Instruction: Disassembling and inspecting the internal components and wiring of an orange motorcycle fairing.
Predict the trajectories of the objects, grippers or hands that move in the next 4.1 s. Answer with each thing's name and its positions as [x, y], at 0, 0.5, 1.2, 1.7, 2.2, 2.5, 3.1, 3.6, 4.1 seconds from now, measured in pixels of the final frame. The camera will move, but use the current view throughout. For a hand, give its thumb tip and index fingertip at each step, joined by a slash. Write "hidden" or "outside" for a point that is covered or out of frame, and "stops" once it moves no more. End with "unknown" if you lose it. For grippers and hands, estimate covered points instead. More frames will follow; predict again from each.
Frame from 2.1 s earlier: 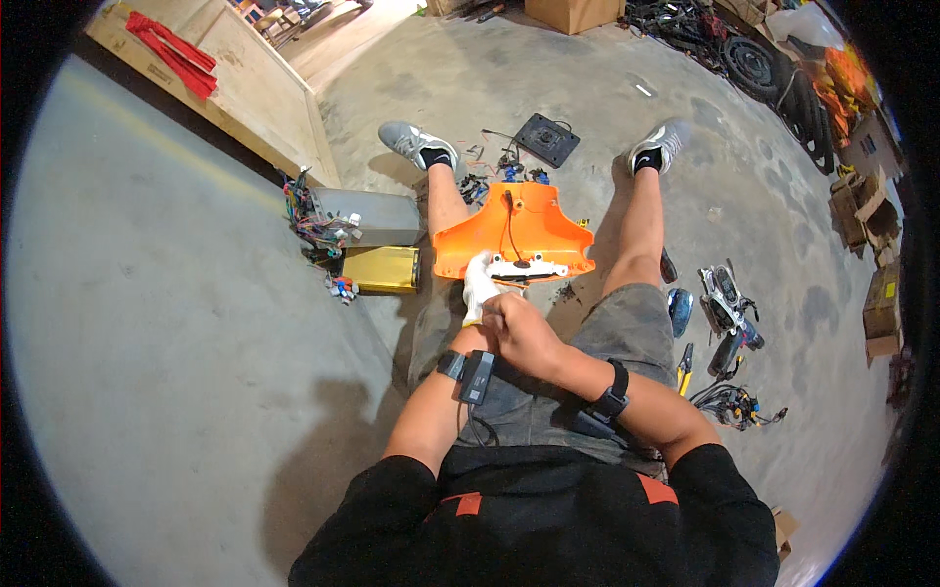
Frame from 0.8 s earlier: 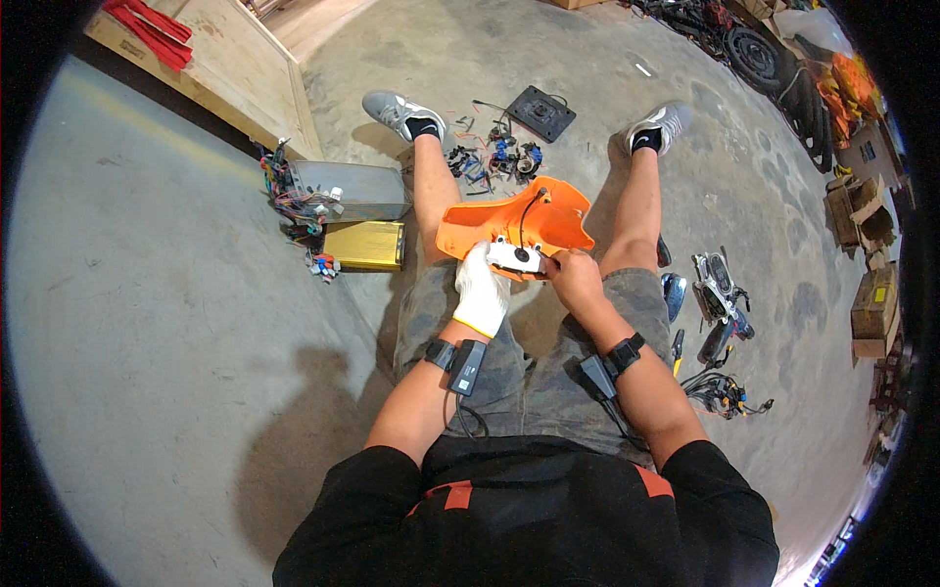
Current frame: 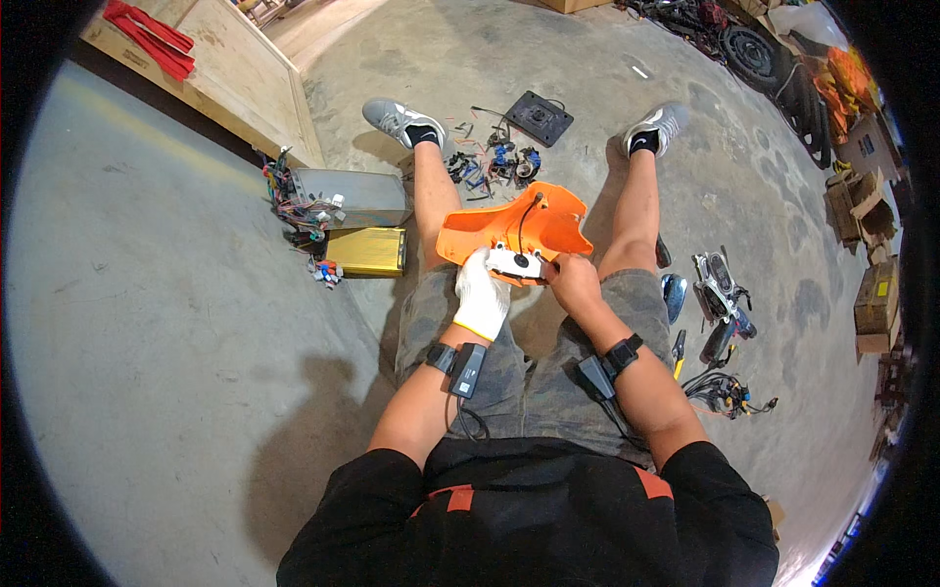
left hand: [483, 245]/[496, 238] [491, 246]/[501, 239] [501, 249]/[507, 240] [506, 252]/[512, 247] stops

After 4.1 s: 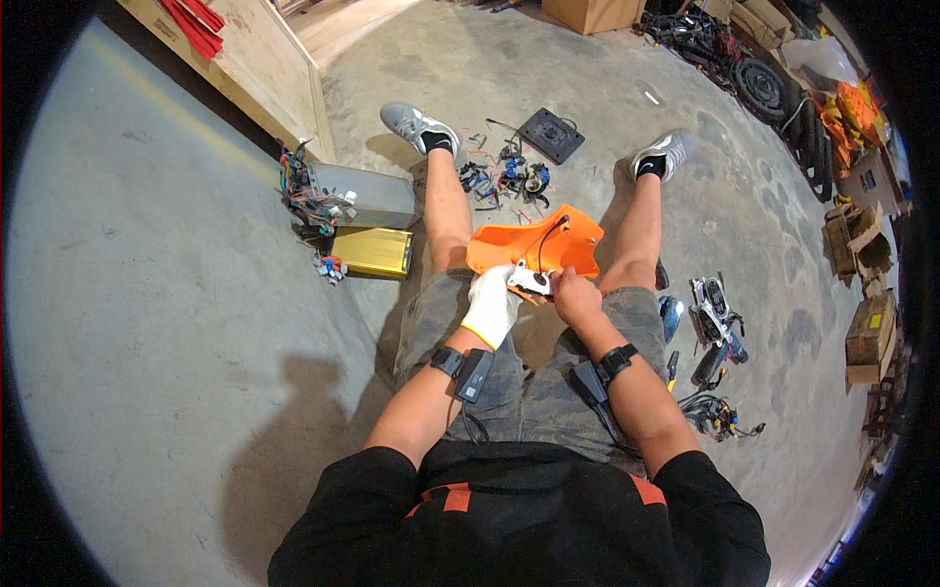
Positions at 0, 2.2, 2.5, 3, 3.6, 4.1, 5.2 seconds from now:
orange plastic motorcycle fairing: [536, 247] [492, 229] [498, 229] [504, 231] [533, 245] [533, 251] [539, 256]
white and black module with cable: [532, 282] [499, 254] [505, 253] [508, 259] [519, 274] stops
left hand: [513, 265]/[518, 257] [472, 248]/[476, 241] [472, 248]/[478, 240] [473, 246]/[480, 241] [502, 258]/[508, 253] [499, 261]/[502, 255] [507, 264]/[510, 259]
right hand: [555, 278]/[569, 280] [566, 291]/[573, 298] [574, 256]/[575, 265] [582, 225]/[578, 225] [535, 264]/[540, 270] [522, 279]/[531, 287] [524, 273]/[527, 291]

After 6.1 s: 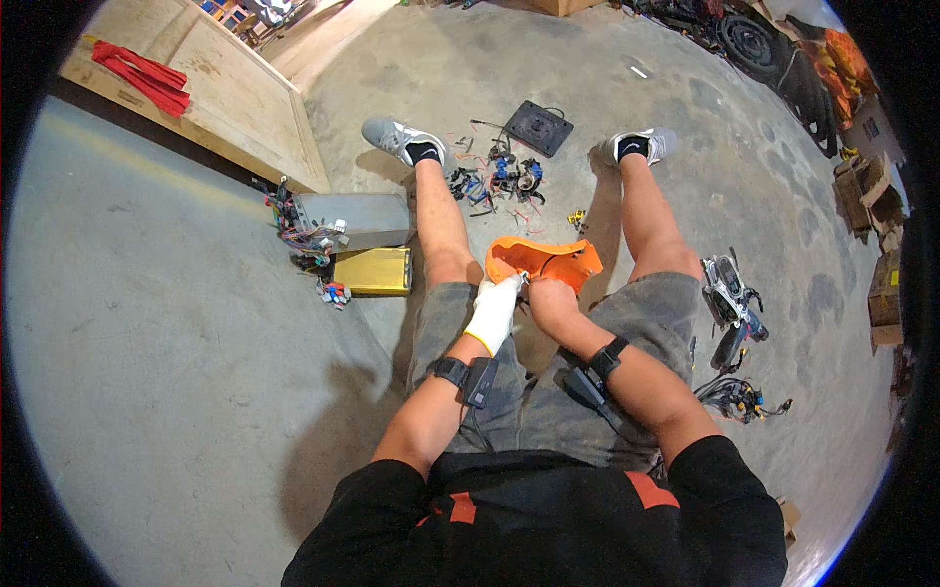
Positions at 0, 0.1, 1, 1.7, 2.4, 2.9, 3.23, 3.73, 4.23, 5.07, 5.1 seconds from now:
left hand: [518, 275]/[517, 268] [518, 276]/[517, 268] [522, 280]/[520, 287] [527, 277]/[530, 273] [521, 272]/[525, 266] [525, 274]/[527, 276] [521, 271]/[527, 272] stops
right hand: [531, 296]/[536, 295] [533, 289]/[540, 289] [532, 301]/[541, 295] [540, 284]/[550, 290] [538, 266]/[531, 278] [535, 282]/[538, 288] [538, 267]/[530, 275] [537, 278]/[542, 281] stops

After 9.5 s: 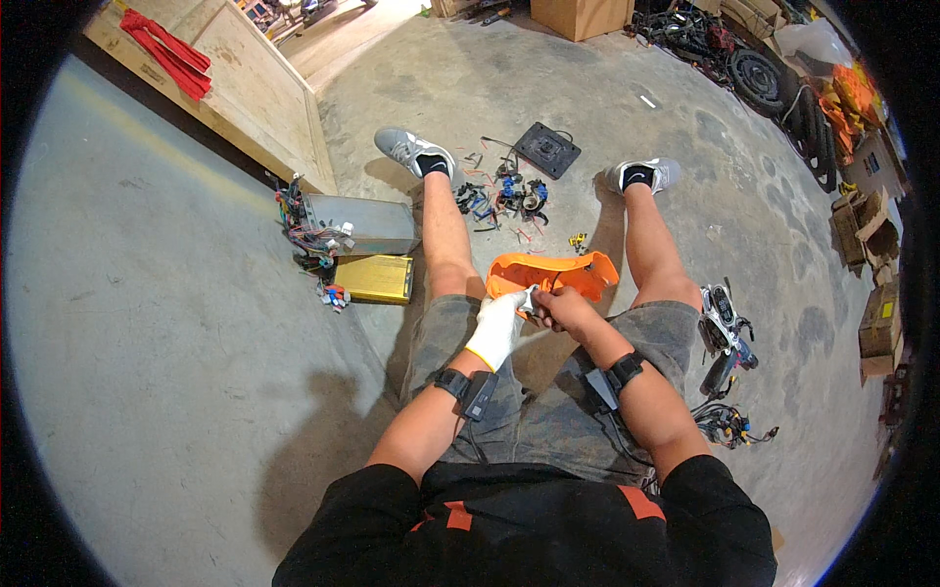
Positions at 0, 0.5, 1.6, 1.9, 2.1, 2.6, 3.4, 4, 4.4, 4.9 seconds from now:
orange plastic motorcycle fairing: [552, 273] [554, 273] [554, 274] [555, 275] [554, 276] [555, 277] [557, 286] [543, 280] [510, 254] [499, 251]
white and black module with cable: [530, 298] [530, 298] [530, 299] [531, 300] [529, 299] [531, 302] [534, 310] [526, 305] [514, 278] [509, 270]
left hand: [525, 295]/[527, 284] [525, 294]/[530, 285] [526, 293]/[532, 288] [525, 295]/[531, 291] [524, 294]/[529, 287] [525, 296]/[526, 286] [529, 299]/[525, 294] [520, 297]/[518, 284] [487, 272]/[489, 261] [477, 272]/[479, 262]
right hand: [536, 294]/[536, 308] [536, 295]/[536, 307] [538, 292]/[537, 307] [542, 290]/[537, 306] [535, 292]/[535, 304] [537, 289]/[538, 302] [538, 297]/[544, 284] [540, 295]/[544, 305] [574, 280]/[571, 287] [571, 311]/[582, 315]

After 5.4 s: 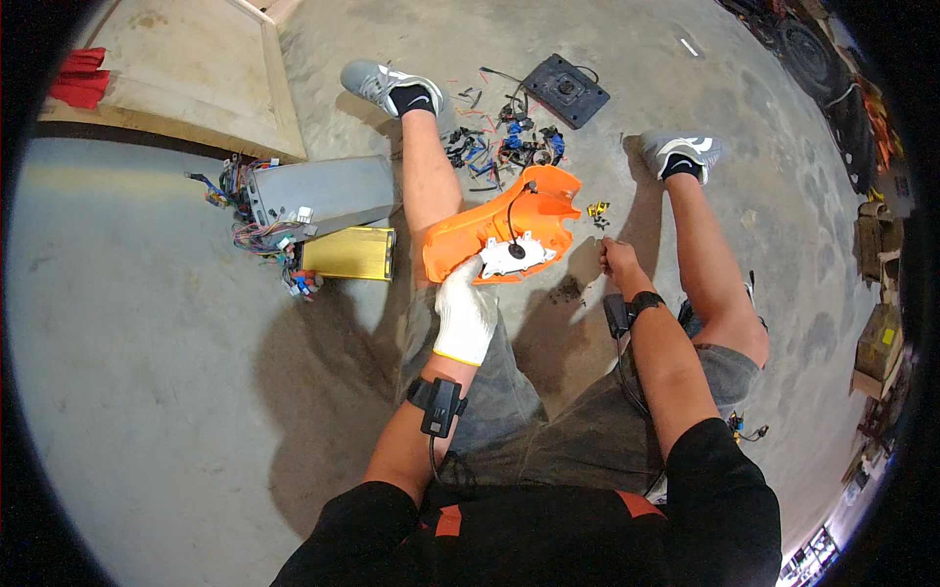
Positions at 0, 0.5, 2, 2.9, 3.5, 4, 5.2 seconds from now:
orange plastic motorcycle fairing: [504, 227] [503, 233] [525, 237] [524, 243] [529, 242] [540, 253] [572, 224]
white and black module with cable: [514, 255] [504, 271] [620, 275] [616, 277] [615, 284] stops
left hand: [475, 257]/[479, 241] [470, 259]/[473, 242] [473, 256]/[480, 242] [477, 253]/[479, 237] [476, 254]/[480, 238] [479, 250]/[491, 237] [472, 245]/[506, 236]
right hand: [603, 238]/[600, 246] [563, 226]/[575, 233] [614, 270]/[621, 267] [624, 284]/[624, 284] [611, 256]/[622, 252] [621, 265]/[635, 254] [630, 246]/[628, 262]

